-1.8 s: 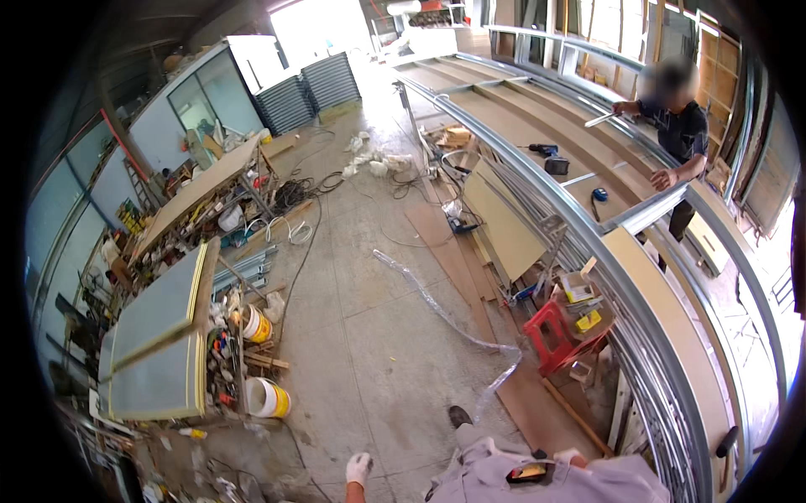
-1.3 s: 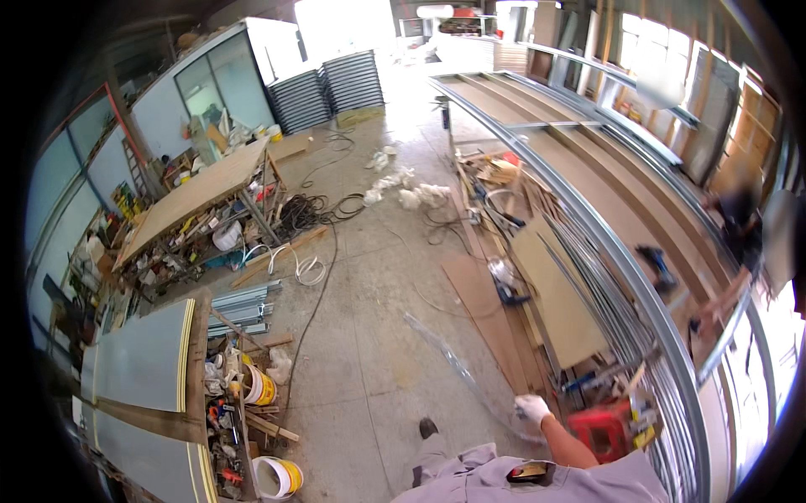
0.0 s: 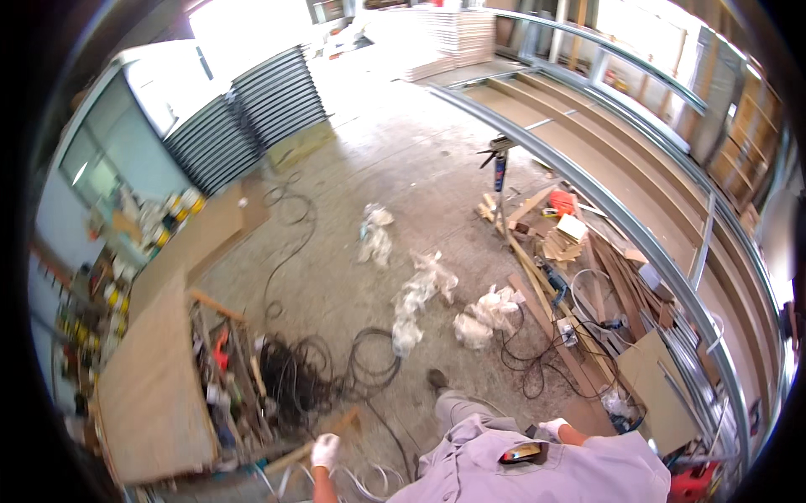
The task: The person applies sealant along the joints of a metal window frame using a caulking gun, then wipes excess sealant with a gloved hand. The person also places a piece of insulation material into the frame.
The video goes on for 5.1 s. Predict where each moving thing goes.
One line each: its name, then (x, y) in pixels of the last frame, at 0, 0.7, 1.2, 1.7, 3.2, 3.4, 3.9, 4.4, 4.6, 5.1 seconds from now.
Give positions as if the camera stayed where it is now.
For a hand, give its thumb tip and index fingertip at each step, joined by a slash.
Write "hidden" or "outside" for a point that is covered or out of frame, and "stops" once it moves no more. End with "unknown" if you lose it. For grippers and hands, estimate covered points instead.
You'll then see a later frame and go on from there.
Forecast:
steel cleaver with dark wooden handle: hidden (285, 149) (285, 149) (285, 149) (289, 145) (287, 135) (298, 89) (332, 62) (352, 60) (403, 52)
yellow-green mineral wool insulation slab: (285, 153) (285, 153) (285, 153) (285, 153) (283, 150) (281, 143) (298, 105) (346, 67) (364, 64) (421, 49)
left hand: (331, 444)/(329, 443) (272, 331)/(270, 338) (266, 188)/(266, 193) (259, 206)/(257, 209) (280, 158)/(278, 167) (275, 154)/(275, 161) (286, 118)/(290, 123) (332, 77)/(338, 80) (355, 68)/(362, 72) (423, 50)/(430, 56)
right hand: (532, 422)/(539, 429) (373, 216)/(376, 222) (373, 208)/(376, 212) (298, 136)/(304, 138) (296, 152)/(298, 151) (292, 141)/(294, 142) (301, 101)/(302, 101) (326, 80)/(327, 81) (344, 78)/(345, 81) (397, 68)/(396, 69)

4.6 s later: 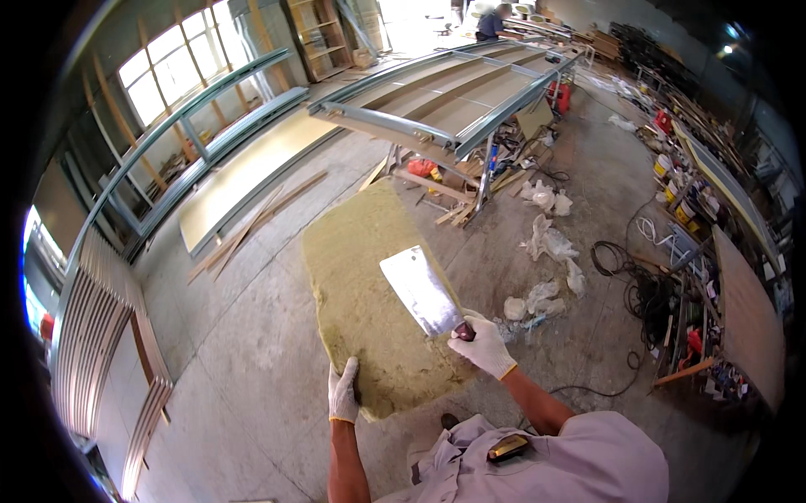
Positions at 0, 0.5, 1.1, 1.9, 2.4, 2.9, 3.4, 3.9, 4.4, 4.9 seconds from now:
steel cleaver with dark wooden handle: (424, 294) (448, 143) (442, 84) (470, 110) (464, 108) (488, 86) (493, 86) (498, 87) (486, 112) (488, 109)
yellow-green mineral wool insulation slab: (380, 302) (409, 135) (417, 90) (450, 103) (455, 103) (459, 110) (451, 129) (446, 133) (461, 109) (459, 105)
left hand: (353, 360)/(350, 348) (374, 155)/(376, 157) (392, 96)/(393, 100) (433, 121)/(428, 111) (430, 131)/(444, 121) (448, 115)/(454, 112) (484, 109)/(492, 105) (488, 117)/(497, 114) (457, 131)/(478, 131) (454, 133)/(474, 131)
right hand: (452, 340)/(460, 335) (442, 189)/(447, 190) (436, 116)/(439, 117) (464, 127)/(469, 130) (461, 131)/(467, 134) (479, 110)/(484, 113) (481, 109)/(483, 113) (481, 108)/(483, 111) (464, 130)/(465, 134) (470, 126)/(468, 129)

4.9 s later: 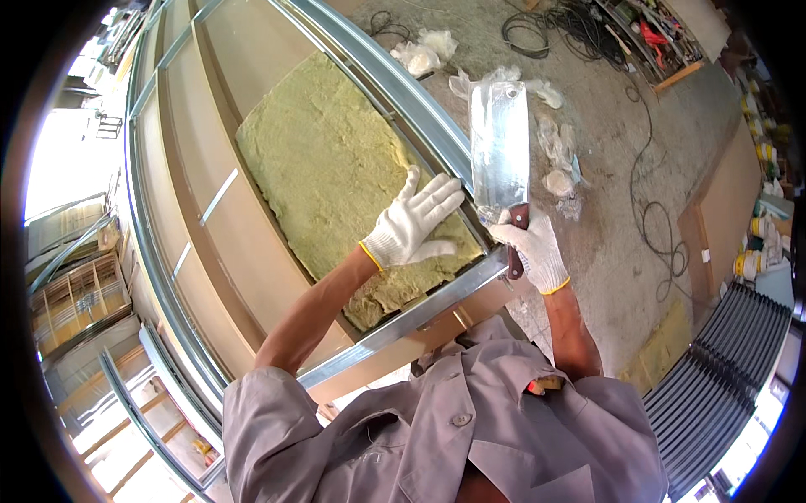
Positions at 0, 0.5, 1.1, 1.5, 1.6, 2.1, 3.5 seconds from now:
steel cleaver with dark wooden handle: (501, 158) (479, 176) (560, 189) (557, 194) (555, 195) (551, 186) (651, 378)
yellow-green mineral wool insulation slab: (346, 186) (359, 203) (354, 181) (345, 181) (343, 183) (347, 188) hidden
left hand: (455, 246)/(460, 191) (358, 104)/(329, 79) (489, 229)/(459, 176) (441, 156)/(398, 123) (431, 149)/(390, 124) (381, 170)/(338, 149) (640, 242)/(651, 218)
right hand: (496, 221)/(505, 232) (495, 250)/(503, 252) (580, 237)/(572, 253) (574, 243)/(567, 259) (575, 241)/(566, 257) (571, 233)/(560, 251) (636, 390)/(627, 390)

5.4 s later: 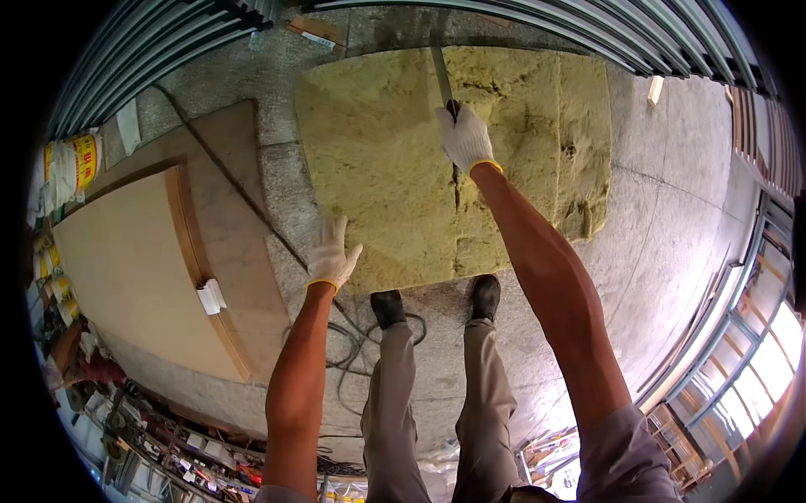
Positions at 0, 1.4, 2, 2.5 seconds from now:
steel cleaver with dark wooden handle: (443, 79) (468, 334) (483, 259) (502, 240)
yellow-green mineral wool insulation slab: (378, 170) (381, 179) (379, 182) (385, 195)
left hand: (357, 243)/(341, 217) (377, 241)/(354, 205) (363, 243)/(341, 236) (368, 255)/(358, 239)
right hand: (440, 110)/(451, 126) (469, 363)/(476, 365) (477, 303)/(477, 308) (498, 279)/(495, 283)

